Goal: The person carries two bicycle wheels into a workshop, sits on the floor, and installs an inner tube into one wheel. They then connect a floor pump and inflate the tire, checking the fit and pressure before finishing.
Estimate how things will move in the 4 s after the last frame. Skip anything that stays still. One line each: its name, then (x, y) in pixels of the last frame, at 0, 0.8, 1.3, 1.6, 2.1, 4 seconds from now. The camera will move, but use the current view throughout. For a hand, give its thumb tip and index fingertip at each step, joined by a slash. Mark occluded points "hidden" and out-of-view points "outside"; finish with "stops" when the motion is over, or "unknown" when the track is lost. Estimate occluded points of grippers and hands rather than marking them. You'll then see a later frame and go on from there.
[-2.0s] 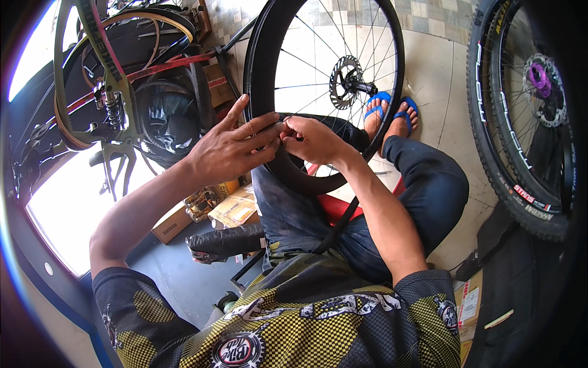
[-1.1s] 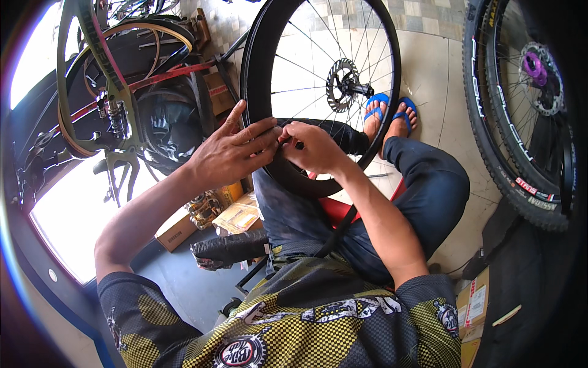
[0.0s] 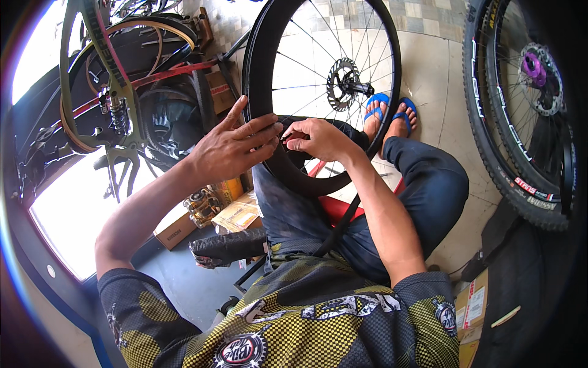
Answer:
left hand: (259, 156)/(272, 143) (259, 157)/(273, 143) (259, 156)/(274, 143) (259, 155)/(273, 144) (260, 154)/(274, 143) (261, 170)/(282, 143)

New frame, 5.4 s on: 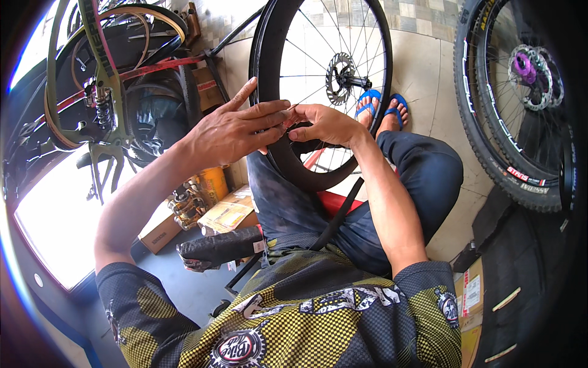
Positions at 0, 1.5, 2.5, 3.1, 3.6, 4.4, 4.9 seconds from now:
right hand: (285, 129)/(280, 125) (290, 133)/(291, 135) (290, 129)/(291, 135) (291, 127)/(288, 134) (292, 121)/(288, 125) (300, 107)/(297, 120) (284, 131)/(279, 130)

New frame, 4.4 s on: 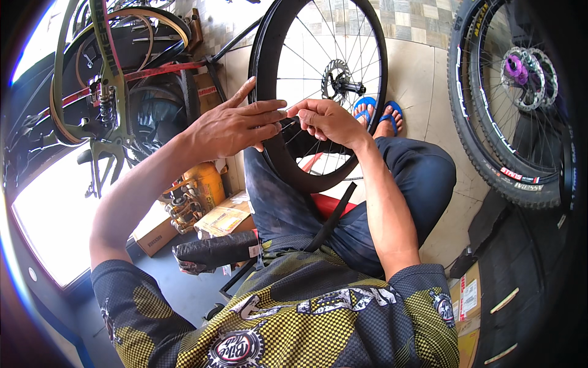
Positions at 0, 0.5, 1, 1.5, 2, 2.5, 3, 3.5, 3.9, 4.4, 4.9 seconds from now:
black deep-rim bicycle wheel: (318, 85) (319, 85) (325, 83) (331, 83) (341, 77) (341, 73) (341, 73) (343, 78) (350, 77) (346, 82) (334, 87)
left hand: (262, 145)/(276, 127) (263, 144)/(278, 128) (262, 147)/(281, 129) (267, 145)/(284, 126) (278, 132)/(293, 112) (255, 117)/(239, 95) (256, 162)/(263, 148) (291, 153)/(282, 121) (298, 147)/(289, 129) (299, 156)/(288, 138) (295, 156)/(286, 141)
right hand: (296, 109)/(293, 122) (280, 132)/(275, 132) (286, 123)/(284, 129) (302, 111)/(298, 114) (511, 137)/(504, 133) unknown

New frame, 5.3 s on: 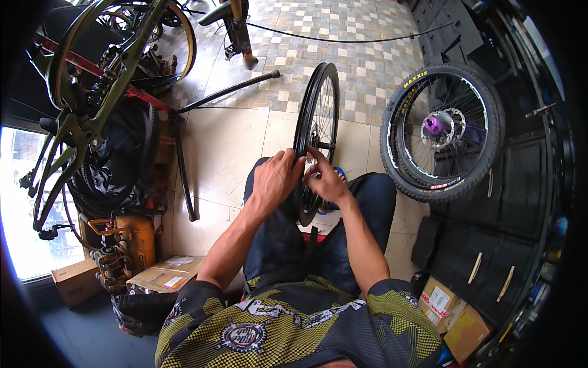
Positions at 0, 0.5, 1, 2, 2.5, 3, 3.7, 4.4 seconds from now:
black deep-rim bicycle wheel: (316, 144) (317, 147) (326, 153) (331, 158) (338, 156) (333, 154) (340, 104) (357, 95)
left hand: (302, 160)/(290, 164) (260, 176)/(246, 187) (300, 151)/(281, 123) (327, 168)/(326, 157) (324, 230)/(317, 203) (310, 182)/(305, 147) (340, 109)/(333, 95) (360, 114)/(342, 98)
right hand: (300, 174)/(306, 149) (292, 189)/(316, 151) (476, 218)/(481, 216) (498, 231)/(514, 219) (330, 156)/(352, 128) (303, 196)/(328, 167) (422, 31)/(426, 30) (468, 8)/(476, 17)

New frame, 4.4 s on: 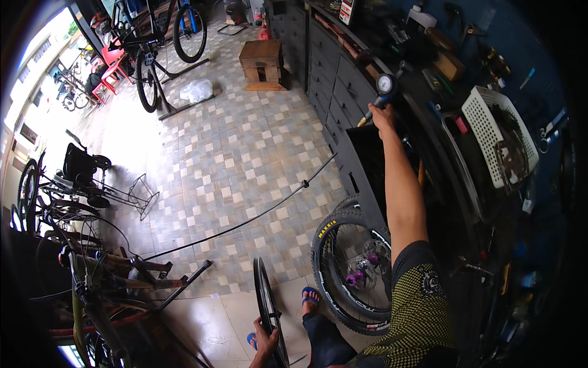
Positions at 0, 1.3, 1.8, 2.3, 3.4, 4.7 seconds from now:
black deep-rim bicycle wheel: (270, 313) (258, 339) (270, 343) (271, 352) (263, 353) (263, 353)
blue tire inflator with pressure gauge: (382, 94) outside outside outside outside outside
black air hose with brass coupler: (253, 219) (217, 364) (229, 360) outside (208, 345) outside
metal air blow gun: (478, 269) (478, 269) (478, 269) hidden (476, 258) outside
left hand: (277, 330)/(261, 318) (266, 365)/(251, 354) (278, 366)/(264, 356) outside outside outside
right hand: (369, 103)/(383, 104) (311, 350)/(284, 360) outside outside (469, 224)/(464, 221) outside

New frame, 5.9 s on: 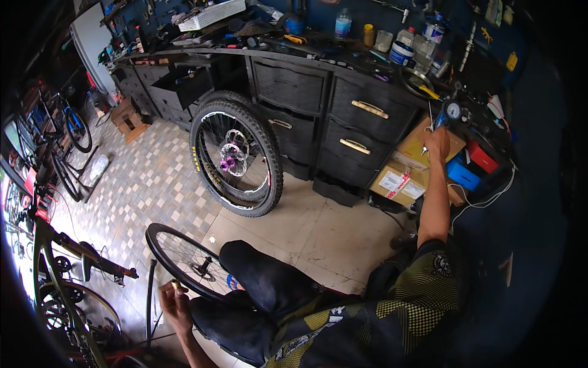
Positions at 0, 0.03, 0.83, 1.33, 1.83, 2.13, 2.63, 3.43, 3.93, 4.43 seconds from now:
blue tire inflator with pressure gauge: (447, 118) (440, 117) (418, 146) stops
black air hose with brass coupler: (158, 320) (158, 323) (170, 339) (172, 344) (192, 356) (215, 359) (237, 271) (208, 299) (195, 294) (200, 310)
metal air blow gun: (429, 133) (423, 132) (237, 222) (187, 265) (185, 263) (227, 206) (355, 93) (190, 228) (189, 258) hidden
left hand: (178, 289)/(174, 284) (175, 290)/(171, 285) (200, 291)/(197, 286) (210, 296)/(203, 286) (191, 280)/(208, 275) (235, 275)/(210, 264) (230, 336)/(243, 330) (152, 274)/(160, 269) (160, 245)/(179, 239) (186, 265)/(205, 260)
right hand: (427, 129)/(436, 130) (423, 130)/(432, 132) (228, 195)/(226, 210) (170, 252)/(176, 263) (222, 269)/(214, 267) (226, 223)/(214, 215) (340, 98)/(339, 92) (200, 230)/(198, 218) (185, 254)/(190, 249) (183, 256)/(188, 247)

